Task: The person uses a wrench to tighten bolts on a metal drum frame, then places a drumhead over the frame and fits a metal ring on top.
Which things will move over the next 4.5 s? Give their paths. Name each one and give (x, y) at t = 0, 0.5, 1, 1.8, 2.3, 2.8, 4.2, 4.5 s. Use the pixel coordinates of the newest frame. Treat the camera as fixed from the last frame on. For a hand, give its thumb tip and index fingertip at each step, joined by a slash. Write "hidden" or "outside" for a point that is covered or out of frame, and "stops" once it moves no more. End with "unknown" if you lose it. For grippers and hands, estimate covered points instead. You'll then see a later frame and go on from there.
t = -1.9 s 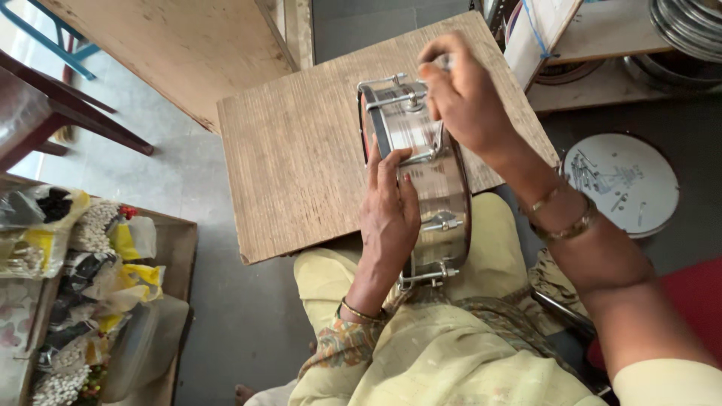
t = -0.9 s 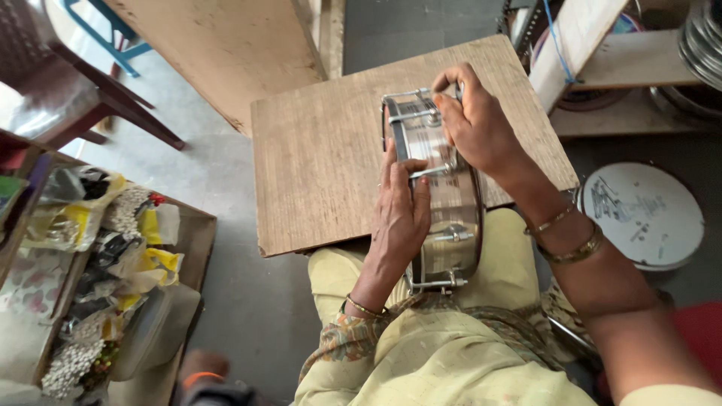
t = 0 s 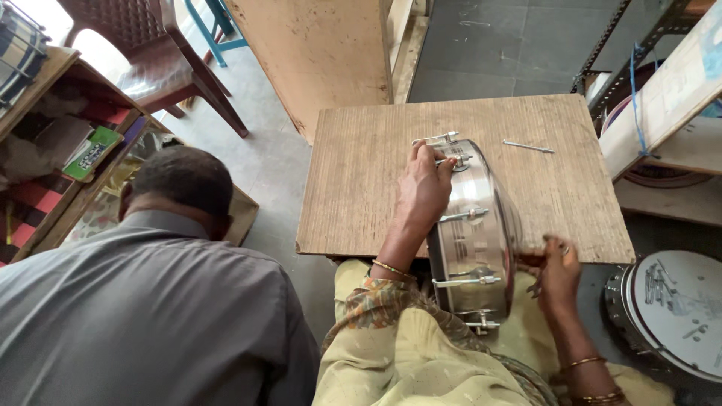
steel drum with red printed head: (472, 231) (470, 236) (471, 227) (469, 210) (469, 206) (463, 202) stops
small steel wrench: (540, 280) hidden hidden (569, 229) (521, 199) (509, 186) (497, 186) (484, 160)
left hand: (451, 161)/(438, 158) (444, 166)/(431, 164) (449, 173)/(434, 173) (462, 202)/(450, 190) (459, 204)/(451, 199) (462, 205)/(452, 198) (459, 210)/(450, 195) (450, 199)/(444, 186)
right hand: (554, 242)/(547, 238) (493, 282)/(481, 285) (497, 252)/(480, 260) (579, 203)/(575, 213) (534, 187)/(539, 175) (516, 167)/(521, 161) (490, 176)/(496, 165) (481, 136)/(478, 135)

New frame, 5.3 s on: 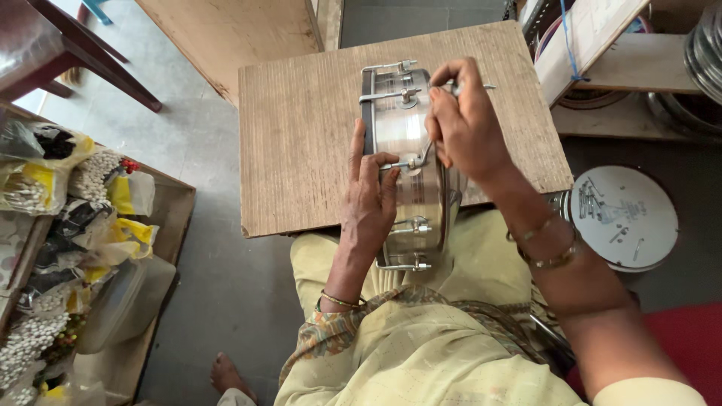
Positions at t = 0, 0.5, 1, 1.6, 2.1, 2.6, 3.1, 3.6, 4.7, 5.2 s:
steel drum with red printed head: (412, 169) (407, 172) (409, 161) (408, 159) (405, 160) (407, 164) (427, 173) (435, 173) (432, 171) (433, 180)
small steel wrench: (438, 124) (441, 145) (458, 163) (431, 113) (436, 153) (433, 122) (503, 121) (497, 110) (474, 93) (479, 103)
left hand: (395, 166)/(392, 157) (391, 171)/(390, 163) (392, 165)/(388, 158) (394, 158)/(389, 151) (395, 157)/(389, 151) (401, 167)/(389, 160) (413, 139)/(391, 92) (430, 165)/(413, 113) (415, 155)/(401, 103) (420, 164)/(404, 116)
right hand: (436, 92)/(435, 88) (435, 129)/(439, 116) (457, 158)/(464, 150) (424, 84)/(424, 78) (429, 141)/(437, 131) (428, 90)/(429, 85) (509, 83)/(512, 80) (497, 90)/(504, 86) (471, 67)/(472, 61) (489, 59)/(480, 54)

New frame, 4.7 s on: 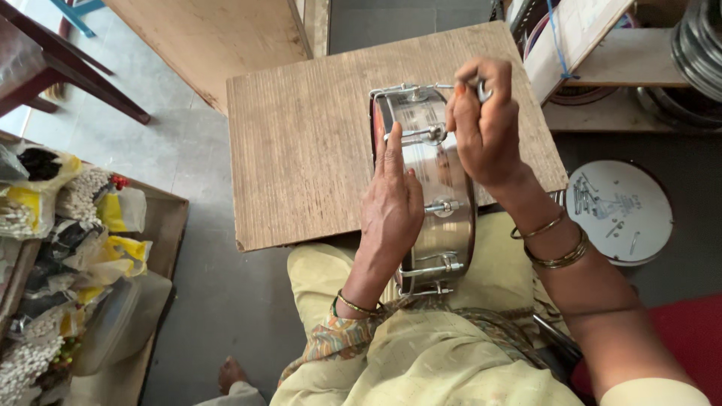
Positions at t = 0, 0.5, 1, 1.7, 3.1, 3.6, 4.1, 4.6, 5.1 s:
steel drum with red printed head: (426, 189) (429, 195) (443, 179) (442, 158) (420, 161) (420, 167) (429, 164) stops
small steel wrench: (464, 111) (469, 117) (528, 258) (480, 272) (501, 228) (503, 229) (509, 244) (378, 216) (308, 201)
left hand: (408, 173)/(390, 122) (414, 182)/(394, 135) (458, 142)/(443, 90) (530, 204)/(552, 166) (442, 190)/(412, 152) (440, 197)/(418, 159) (487, 261)/(482, 245) (407, 239)/(408, 234) (321, 208)/(323, 210)
right hand: (459, 84)/(460, 78) (477, 72)/(468, 67) (518, 204)/(504, 212) (464, 239)/(468, 246) (487, 210)/(499, 189) (491, 204)/(495, 189) (509, 211)/(498, 197) (474, 203)/(476, 175) (415, 201)/(421, 161)

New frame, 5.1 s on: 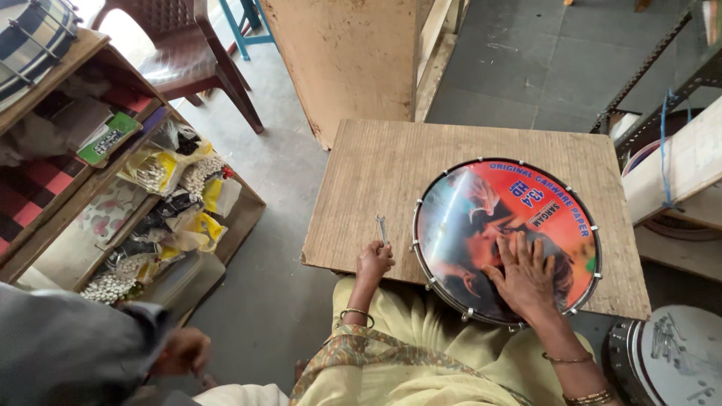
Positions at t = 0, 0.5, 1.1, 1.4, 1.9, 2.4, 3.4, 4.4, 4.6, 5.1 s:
steel drum with red printed head: (505, 242) (505, 242) (506, 242) (508, 244) (498, 243) (498, 240) (473, 236) (478, 243) (476, 242) (460, 242)
left hand: (390, 245)/(390, 248) (393, 236)/(394, 236) (439, 230)/(415, 210) (435, 234)/(420, 213) (416, 232)/(407, 215) (420, 215)/(413, 200) (408, 219)/(391, 212) (437, 203)/(429, 195) (422, 208)/(412, 201) (388, 241)/(386, 239)
right hand: (484, 271)/(502, 236) (484, 271)/(501, 236) (482, 267)/(501, 234) (486, 269)/(504, 236) (553, 252)/(589, 228) (581, 244)/(590, 249) (561, 261)/(565, 263) (548, 281)/(539, 288) (551, 280)/(542, 286) (549, 278)/(537, 278)

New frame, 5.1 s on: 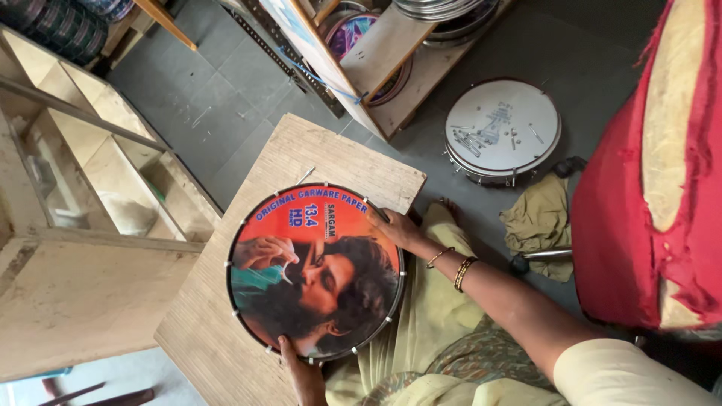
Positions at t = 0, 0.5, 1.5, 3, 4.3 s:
steel drum with red printed head: (316, 272) (324, 277) (377, 189) (435, 138) (393, 30)
left hand: (282, 346)/(289, 334) (281, 343)/(297, 327) (315, 226)/(318, 225) (378, 213)/(358, 209) (406, 219)/(364, 213)
right hand: (370, 217)/(372, 219) (385, 241)/(383, 228) (447, 214)/(437, 215) (493, 164)/(502, 150) (418, 32)/(452, 18)

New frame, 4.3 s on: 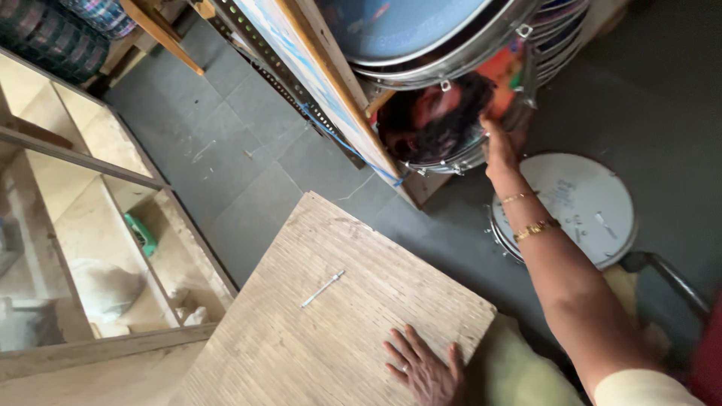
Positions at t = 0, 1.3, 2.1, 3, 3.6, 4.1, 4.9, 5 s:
steel drum with red printed head: (451, 107) (450, 152) stops
blue printed drumhead: (412, 17) (413, 7) (462, 19) (419, 345) outside outside outside outside
open steel drum shell: (429, 39) (432, 24) (474, 44) (446, 342) (349, 392) (346, 375) (323, 397) (324, 403)
left hand: (455, 344)/(403, 330) (440, 342)/(396, 329) (442, 341)/(396, 327) (361, 386)/(358, 356) outside outside outside outside
right hand: (483, 114)/(525, 98) outside (534, 65)/(550, 52) (541, 395)/(536, 345) (417, 363)/(416, 332) (419, 350)/(424, 332) (394, 351)/(402, 332) (390, 357)/(397, 333)

